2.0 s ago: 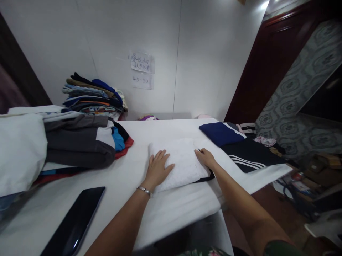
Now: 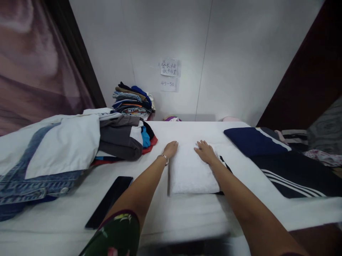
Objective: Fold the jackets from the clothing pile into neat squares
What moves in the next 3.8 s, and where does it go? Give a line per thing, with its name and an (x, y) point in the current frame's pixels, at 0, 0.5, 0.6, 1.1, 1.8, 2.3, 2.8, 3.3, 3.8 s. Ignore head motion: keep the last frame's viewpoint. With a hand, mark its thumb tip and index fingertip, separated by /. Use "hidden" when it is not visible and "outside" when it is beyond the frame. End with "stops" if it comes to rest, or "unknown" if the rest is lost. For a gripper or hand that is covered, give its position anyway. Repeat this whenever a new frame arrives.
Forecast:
left hand: (177, 143)/(178, 143) (178, 146)/(175, 148) (178, 146)/(175, 148) (195, 158)/(190, 150) (194, 159)/(190, 150) (180, 190)/(185, 173) (171, 187)/(184, 172) (175, 185)/(184, 171) (174, 184)/(183, 170)
right hand: (196, 148)/(197, 143) (199, 148)/(201, 143) (199, 148)/(202, 144) (199, 149)/(201, 146) (215, 162)/(216, 155) (215, 161)/(215, 155) (223, 170)/(226, 161) (231, 179)/(236, 169) (236, 184)/(231, 183)

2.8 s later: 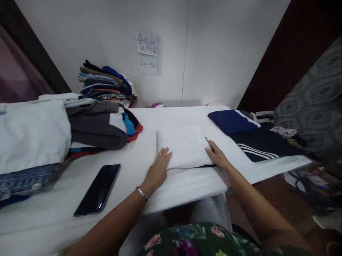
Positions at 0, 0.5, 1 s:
right hand: (206, 148)/(209, 140) (212, 154)/(217, 146) (216, 157)/(212, 157)

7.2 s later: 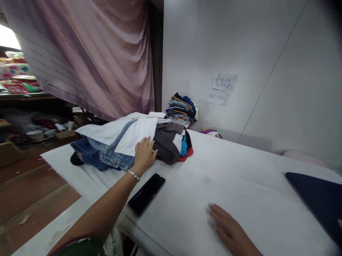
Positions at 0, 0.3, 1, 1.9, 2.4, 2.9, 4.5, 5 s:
white and blue denim jacket: (126, 139) (126, 138) (135, 111) (226, 164) (255, 197) (252, 212) (313, 243) (265, 223)
left hand: (156, 150)/(155, 142) (149, 149)/(146, 137) (133, 97)/(131, 105) (296, 176)/(291, 180) outside (191, 162)/(187, 169) outside/(332, 233) (200, 165)/(196, 165)
right hand: (216, 227)/(209, 212) (204, 221)/(198, 208) (207, 217)/(201, 208) (249, 188)/(240, 194) (270, 199)/(260, 196) (264, 206)/(253, 191) unknown

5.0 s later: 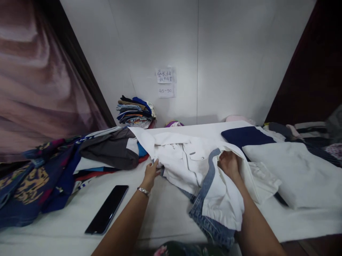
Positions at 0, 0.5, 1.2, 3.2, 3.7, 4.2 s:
white and blue denim jacket: (197, 174) (198, 173) (177, 187) (184, 184) (182, 180) (186, 179)
left hand: (158, 158)/(156, 160) (175, 164)/(164, 157) (142, 184)/(140, 182) (144, 150)/(146, 148) (138, 145)/(140, 143) (165, 144)/(165, 142)
right hand: (230, 149)/(223, 149) (224, 149)/(210, 149) unknown

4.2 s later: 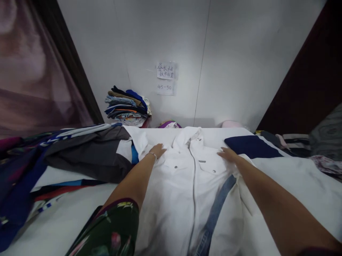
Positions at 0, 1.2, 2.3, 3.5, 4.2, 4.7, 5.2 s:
white and blue denim jacket: (187, 192) (184, 185) (193, 189) (200, 196) (202, 200) (198, 201) (197, 194)
left hand: (165, 149)/(164, 146) (178, 177)/(178, 178) (205, 202)/(206, 197) (203, 196)/(201, 184) (145, 209)/(143, 199) (137, 243)/(137, 209) (141, 186)/(138, 184)

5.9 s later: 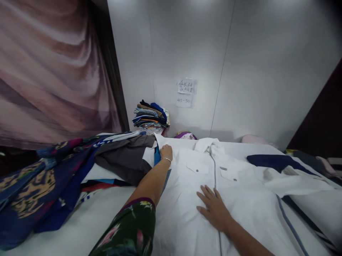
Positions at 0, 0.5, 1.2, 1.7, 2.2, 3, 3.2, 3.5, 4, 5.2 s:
white and blue denim jacket: (216, 199) (216, 199) (215, 220) (216, 221) (220, 221) (246, 231) (249, 232) (249, 234) (245, 231) (234, 226)
right hand: (198, 208)/(196, 193) (199, 207)/(197, 193) (199, 207)/(197, 197) (222, 202)/(215, 197) (229, 177)/(232, 179) (276, 123)/(274, 115) (280, 128)/(277, 120) (264, 137)/(250, 130) outside/(183, 224) (232, 184)/(233, 177)

